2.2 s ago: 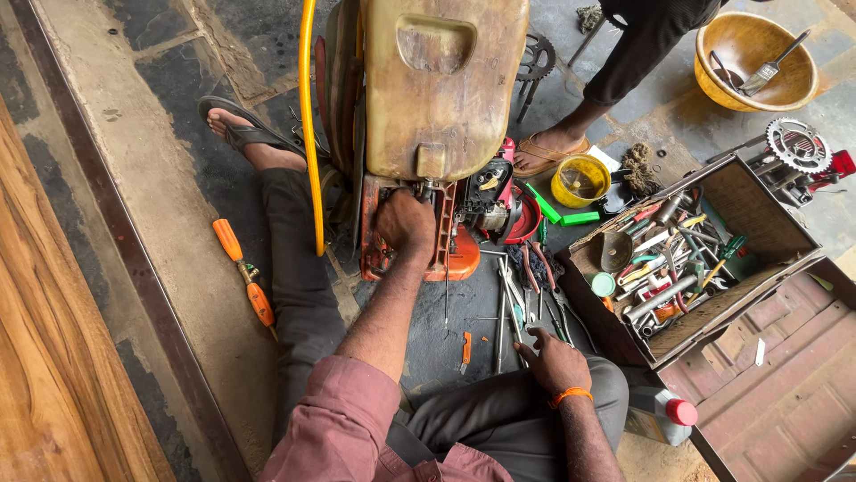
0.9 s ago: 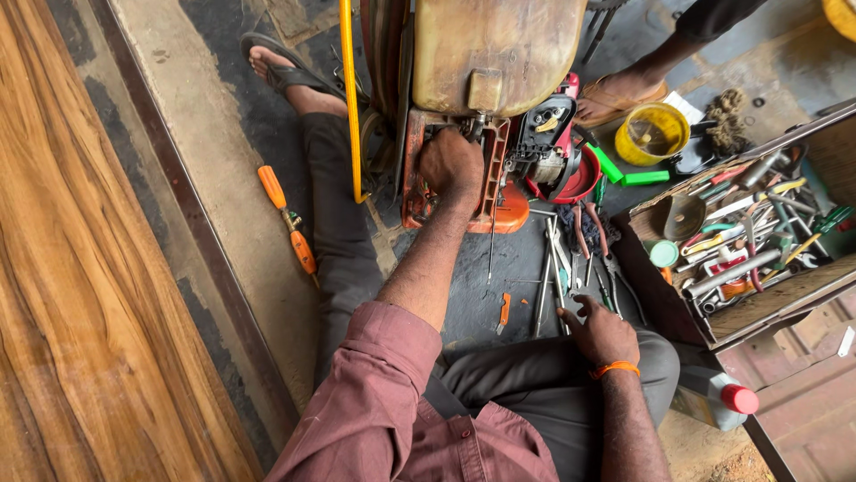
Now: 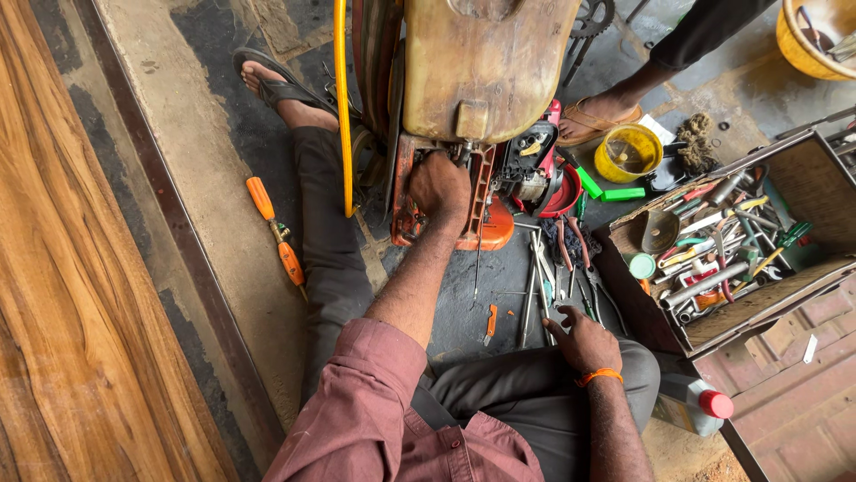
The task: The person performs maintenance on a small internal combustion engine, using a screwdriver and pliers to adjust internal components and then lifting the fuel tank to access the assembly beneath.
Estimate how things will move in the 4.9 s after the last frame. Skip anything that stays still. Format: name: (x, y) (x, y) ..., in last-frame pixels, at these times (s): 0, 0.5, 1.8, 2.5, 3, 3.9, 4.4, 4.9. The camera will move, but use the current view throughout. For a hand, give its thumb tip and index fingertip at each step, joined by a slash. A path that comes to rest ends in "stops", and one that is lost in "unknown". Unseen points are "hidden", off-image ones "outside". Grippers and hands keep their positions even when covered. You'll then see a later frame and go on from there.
screwdriver with green handle and yellow shaft: (773, 256) (773, 256) (541, 209) (529, 190) stops
left hand: (447, 164)/(450, 176) (454, 171)/(454, 180) (462, 170)/(460, 176) (461, 174)/(462, 185) (464, 176)/(462, 181) (468, 177)/(461, 180) stops
right hand: (545, 324)/(563, 312) (657, 137)/(628, 141) (548, 227)/(558, 220) (527, 207)/(537, 196) (526, 209)/(540, 198) (527, 182)/(527, 199) (517, 205)/(526, 197) (513, 197)/(523, 189)

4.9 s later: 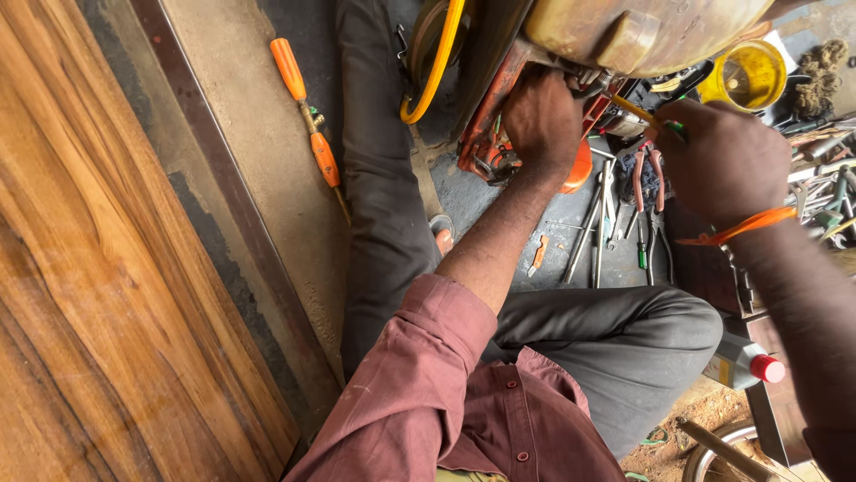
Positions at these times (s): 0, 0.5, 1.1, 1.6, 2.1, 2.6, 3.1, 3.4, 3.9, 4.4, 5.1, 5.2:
screwdriver with green handle and yellow shaft: (646, 116) (647, 115) (626, 122) (635, 117) (638, 112) (627, 123) (627, 124) (622, 119) (628, 138) (645, 129) (637, 138) (644, 125)
left hand: (572, 88)/(560, 90) (568, 88)/(561, 94) (565, 87)/(566, 106) (566, 88)/(565, 105) (564, 87)/(562, 107) (569, 82)/(558, 99) (558, 84)/(556, 97) (556, 99)/(554, 110) (566, 94)/(559, 113) stops
right hand: (650, 139)/(662, 127) (664, 129)/(674, 128) (638, 142)/(648, 137) (660, 126)/(665, 125) (653, 141)/(666, 124) (633, 135)/(644, 127) (624, 139)/(624, 152) (634, 162)/(633, 122) (621, 157)/(636, 141) (652, 137)/(644, 151) (638, 148)/(646, 163) (645, 153)/(669, 154)

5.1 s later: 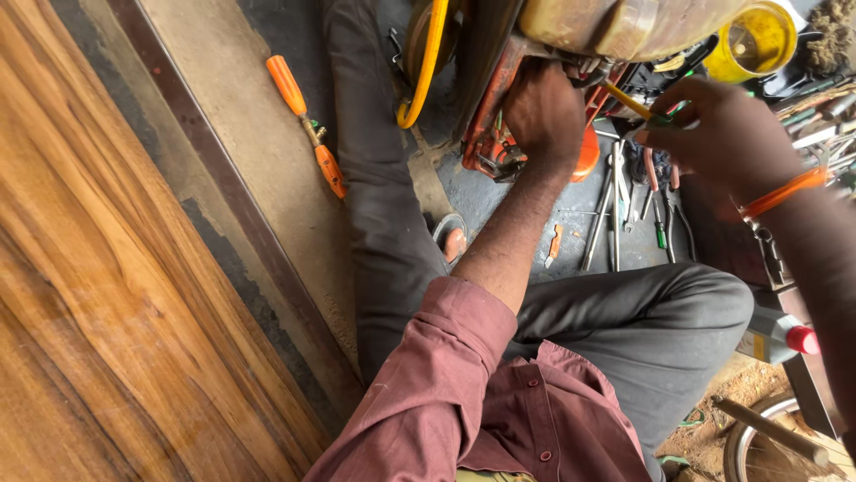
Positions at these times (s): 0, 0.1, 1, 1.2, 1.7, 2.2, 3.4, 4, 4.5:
screwdriver with green handle and yellow shaft: (638, 108) (643, 94) (634, 110) (637, 106) (640, 105) (689, 176) (686, 134) (682, 127) (669, 123)
left hand: (562, 74)/(559, 92) (561, 72)/(555, 86) (557, 73)/(555, 86) (553, 75)/(557, 88) (564, 70)/(557, 75) (560, 73)/(546, 77) (545, 63)/(523, 70) (549, 64)/(530, 81) (547, 68)/(527, 77)
right hand: (640, 119)/(650, 133) (648, 123)/(673, 121) (648, 95)/(633, 124) (639, 127)/(646, 115) (634, 121)/(655, 112) (688, 203)/(708, 186) (688, 166)/(704, 139) (681, 149)/(696, 133) (672, 150)/(687, 135)

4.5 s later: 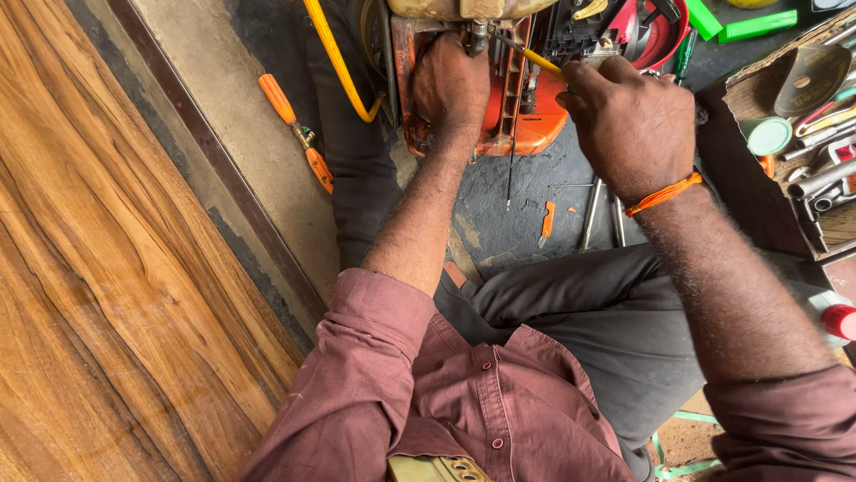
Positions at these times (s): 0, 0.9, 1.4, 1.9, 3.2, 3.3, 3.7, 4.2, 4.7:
screwdriver with green handle and yellow shaft: (552, 70) (540, 49) (560, 60) (531, 55) (541, 35) (529, 48) (544, 56) (524, 41) (513, 40)
left hand: (481, 41)/(466, 54) (473, 45)/(472, 48) (483, 37)/(482, 46) (490, 44)/(486, 57) (510, 34)/(498, 50) (510, 32)/(499, 52) (499, 15)/(495, 44) (503, 11)/(499, 33) (506, 8)/(507, 23)
right hand: (561, 97)/(574, 79) (556, 74)/(552, 38) (583, 72)/(582, 88) (544, 75)/(544, 56) (552, 79)/(563, 48) (556, 85)/(549, 45) (562, 81)/(550, 81) (532, 72)/(541, 42) (529, 68)/(527, 38)

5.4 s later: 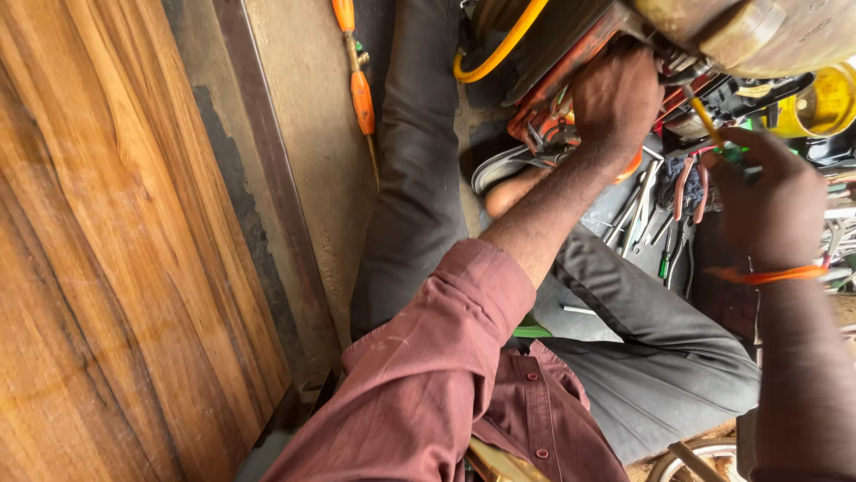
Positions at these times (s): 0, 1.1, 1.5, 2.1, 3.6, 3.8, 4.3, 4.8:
screwdriver with green handle and yellow shaft: (710, 127) outside (788, 333) (707, 295) (655, 269) stops
pliers with pink handles: hidden hidden hidden hidden (716, 200) (719, 202) (762, 272) (731, 217)
left hand: (648, 63)/(639, 82) (703, 76)/(681, 84) (649, 90)/(626, 92) (653, 93)/(640, 97) (658, 123)/(657, 127) (676, 122)/(677, 129) (695, 114)/(692, 122) (681, 101)/(674, 101)
right hand: (691, 165)/(708, 141) (795, 289)/(776, 289) (724, 290)/(713, 291) (677, 252)/(673, 256) (687, 226)/(735, 217) (690, 223)/(740, 202) (743, 307)/(764, 274) (712, 257)/(719, 215)

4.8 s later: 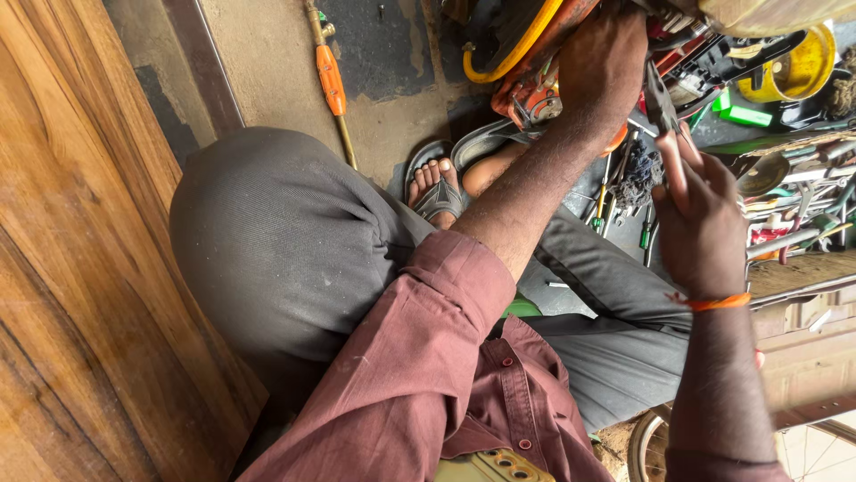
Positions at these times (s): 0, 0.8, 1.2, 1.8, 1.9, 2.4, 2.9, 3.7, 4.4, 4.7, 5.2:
pliers with pink handles: (673, 141) (681, 107) (678, 105) (671, 105) (673, 106) (684, 99) (673, 111) (678, 105) (678, 96) (655, 107) (673, 98)
left hand: (631, 28)/(623, 29) (637, 31)/(635, 30) (637, 43)/(630, 48) (632, 50)/(627, 54) (630, 40)/(622, 49) (631, 32)/(627, 36) (626, 31)/(622, 34) (648, 35)/(644, 27) (626, 29)/(623, 32) stops
right hand: (654, 186)/(660, 139) (702, 129)/(682, 72) (695, 107)/(664, 127) (693, 117)/(663, 87) (688, 121)/(662, 105) (712, 101)/(666, 108) (701, 113)/(665, 91) (729, 95)/(673, 86) (707, 103)/(668, 115) (693, 124)/(658, 88) (685, 113)/(663, 76)

